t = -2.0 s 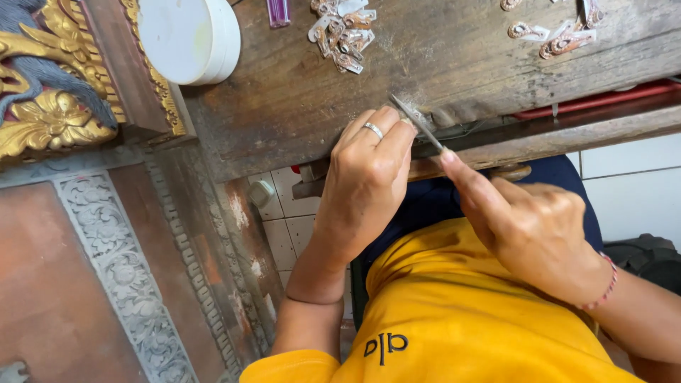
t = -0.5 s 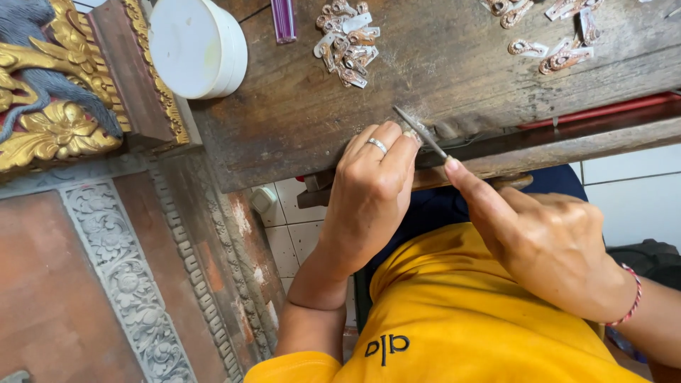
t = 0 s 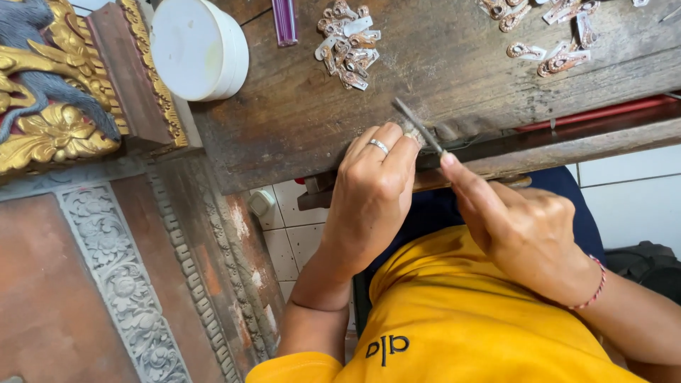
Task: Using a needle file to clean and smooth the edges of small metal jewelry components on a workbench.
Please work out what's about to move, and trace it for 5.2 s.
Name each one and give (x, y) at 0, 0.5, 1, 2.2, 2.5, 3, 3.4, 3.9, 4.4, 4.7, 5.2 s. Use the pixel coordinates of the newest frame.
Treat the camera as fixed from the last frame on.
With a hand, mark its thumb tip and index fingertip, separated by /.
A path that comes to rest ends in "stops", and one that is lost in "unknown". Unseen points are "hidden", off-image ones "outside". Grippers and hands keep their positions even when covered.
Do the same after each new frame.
needle file with wooden handle: (442, 153) (599, 58) (639, 148) outside outside outside outside (672, 19) (512, 148) (523, 152) (496, 154)
small metal jewelry piece: (414, 135) (351, 70) hidden hidden hidden hidden hidden hidden hidden hidden hidden
small metal jewelry piece: hidden hidden hidden hidden hidden hidden outside (499, 40) (476, 193) (494, 198) (484, 205)
left hand: (407, 140)/(407, 166) (357, 85)/(349, 63) (285, 61)/(207, 40) (300, 60)/(274, 34) (319, 118)/(346, 90) outside outside (497, 56)/(488, 74) (457, 200)/(470, 201) (479, 201)/(492, 195) (486, 215)/(486, 203)
right hand: (465, 188)/(447, 161) (595, 104)/(622, 59) outside/(674, 108) outside (652, 11)/outside outside outside (595, 84)/outside (496, 194)/(492, 193) (504, 198)/(506, 204) (495, 206)/(498, 212)

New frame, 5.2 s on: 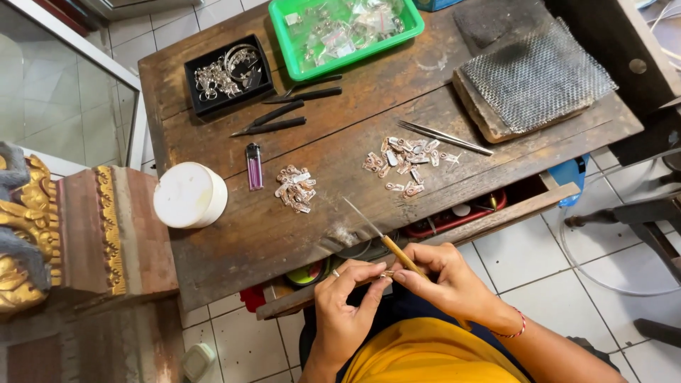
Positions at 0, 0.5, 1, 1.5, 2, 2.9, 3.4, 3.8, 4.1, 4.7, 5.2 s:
needle file with wooden handle: (387, 243) (382, 238) (391, 242) (376, 257) (386, 264) (369, 254) (373, 258) (381, 268) (378, 236) (396, 256) (387, 267)
small metal jewelry piece: (386, 274) (382, 270) (338, 241) (336, 245) (337, 242) (336, 243) (332, 243) (336, 238) (341, 243) (340, 241) (335, 240)
left hand: (386, 278)/(384, 269) (379, 276)/(377, 273) (339, 245)/(333, 244) (339, 250)/(332, 245) (333, 246)/(336, 258) (333, 247)/(336, 255) (331, 246)/(335, 257) (329, 244)/(334, 254) (337, 248)/(342, 255) (340, 245)/(340, 251) (332, 246)/(336, 256)
right hand: (395, 275)/(400, 282) (389, 271)/(396, 279) (405, 264)/(392, 238) (394, 276)/(380, 261) (405, 284)/(392, 269) (388, 271)/(372, 260) (390, 274)/(377, 264) (400, 289)/(385, 273) (396, 263)/(384, 240) (410, 279)/(396, 257) (406, 286)/(392, 270)

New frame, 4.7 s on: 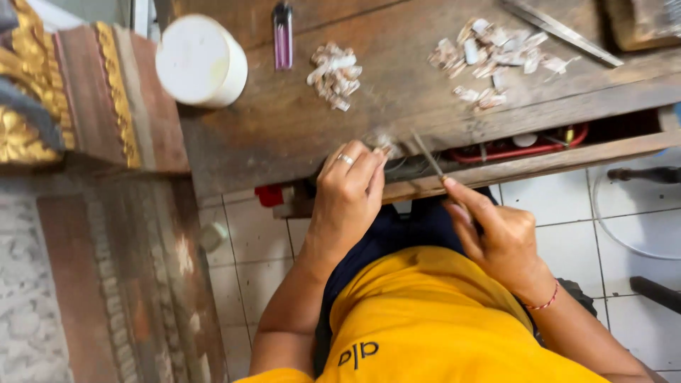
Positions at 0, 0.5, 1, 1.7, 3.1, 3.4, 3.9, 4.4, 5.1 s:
needle file with wooden handle: (444, 179) (426, 189) (420, 171) (410, 173) (418, 166) (419, 194) (418, 192) (415, 193) (425, 189)
right hand: (454, 207)/(445, 180) (442, 213)/(432, 194) (434, 201)/(426, 177) (427, 195)/(413, 179) (429, 198)/(422, 172) (434, 226)/(421, 199) (431, 223)/(424, 196) (429, 217)/(420, 197) (435, 217)/(431, 194)

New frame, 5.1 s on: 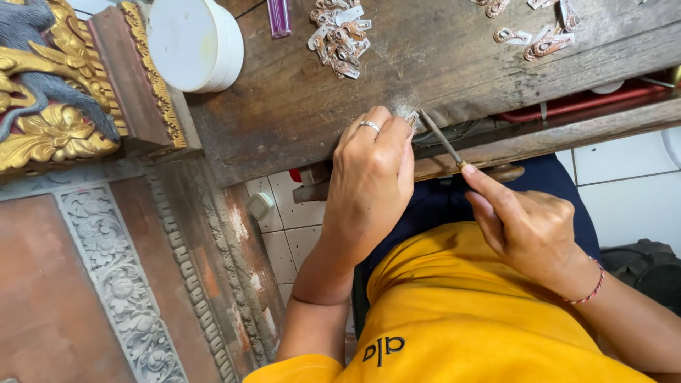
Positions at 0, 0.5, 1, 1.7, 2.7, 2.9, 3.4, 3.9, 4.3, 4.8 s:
needle file with wooden handle: (462, 164) (443, 164) (443, 163) (432, 142) (464, 171) (455, 168) (460, 173) (446, 159) (448, 164) (530, 81)
small metal jewelry piece: (412, 119) (408, 118) (409, 119) (411, 127) (414, 122) (414, 119) (417, 119) (414, 125) (417, 118) (420, 95)
left hand: (401, 135)/(403, 146) (399, 134)/(402, 144) (400, 132)/(403, 149) (401, 133)/(402, 149) (405, 136)/(408, 146) (407, 135)/(407, 147) (407, 135)/(406, 149) (408, 134)/(406, 148) (408, 130)/(407, 149) (417, 97)/(412, 97)
right hand: (475, 195)/(468, 170) (455, 190)/(448, 169) (461, 192)/(448, 171) (470, 179)/(437, 149) (482, 209)/(472, 179) (473, 206)/(458, 176) (484, 207)/(466, 180) (474, 193)/(451, 169) (465, 195)/(454, 167) unknown

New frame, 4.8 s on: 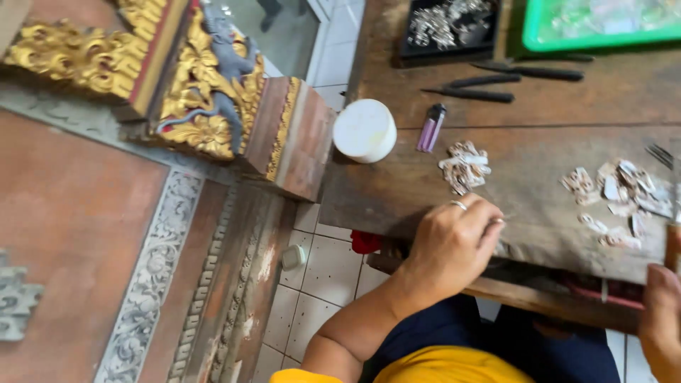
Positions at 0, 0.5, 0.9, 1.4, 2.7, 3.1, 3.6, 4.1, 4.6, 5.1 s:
needle file with wooden handle: (585, 252) outside outside outside (512, 278) (512, 271) (522, 277) (513, 272) (518, 275) outside
small metal jewelry piece: (500, 220) (491, 167) (485, 166) hidden hidden hidden hidden hidden hidden hidden
small metal jewelry piece: hidden hidden hidden hidden (479, 241) (480, 241) (484, 240) (484, 242) (482, 235) (532, 169)
left hand: (497, 221)/(495, 219) (489, 182)/(488, 163) (478, 174)/(477, 159) (566, 210)/(565, 212) (471, 238)/(471, 240) (476, 243)/(473, 242) (483, 245)/(476, 246) (489, 251)/(479, 248) (477, 238)/(473, 234) (527, 170)/(529, 168)

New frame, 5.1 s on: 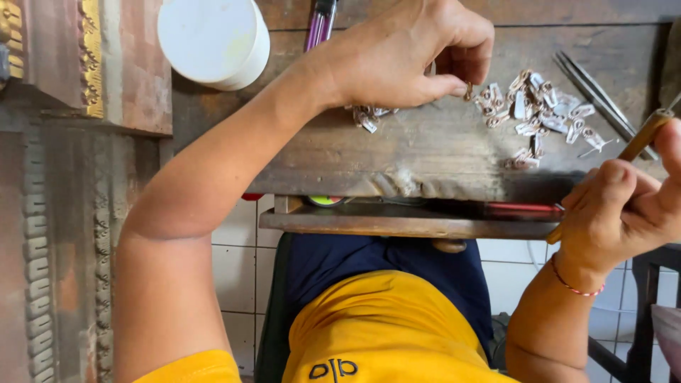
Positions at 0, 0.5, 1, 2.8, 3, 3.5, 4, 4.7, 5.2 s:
needle file with wooden handle: (658, 120) (631, 108) (624, 108) (594, 135) (601, 129) (578, 144) (419, 196) (428, 197) (427, 221)
small metal jewelry piece: (469, 91) (445, 95) (444, 95) hidden (425, 202) (409, 197) (414, 195) stops
left hand: (461, 93)/(468, 90) (445, 80)/(458, 87) (442, 79)/(457, 88) unknown
right hand: (622, 161)/(662, 129) (604, 151)/(641, 117) (598, 150)/(634, 118) (598, 152)/(574, 188) (592, 152)/(562, 174) (565, 185)/(588, 155) (430, 229)/(425, 204) (437, 230)/(435, 206) (438, 250)/(430, 230)

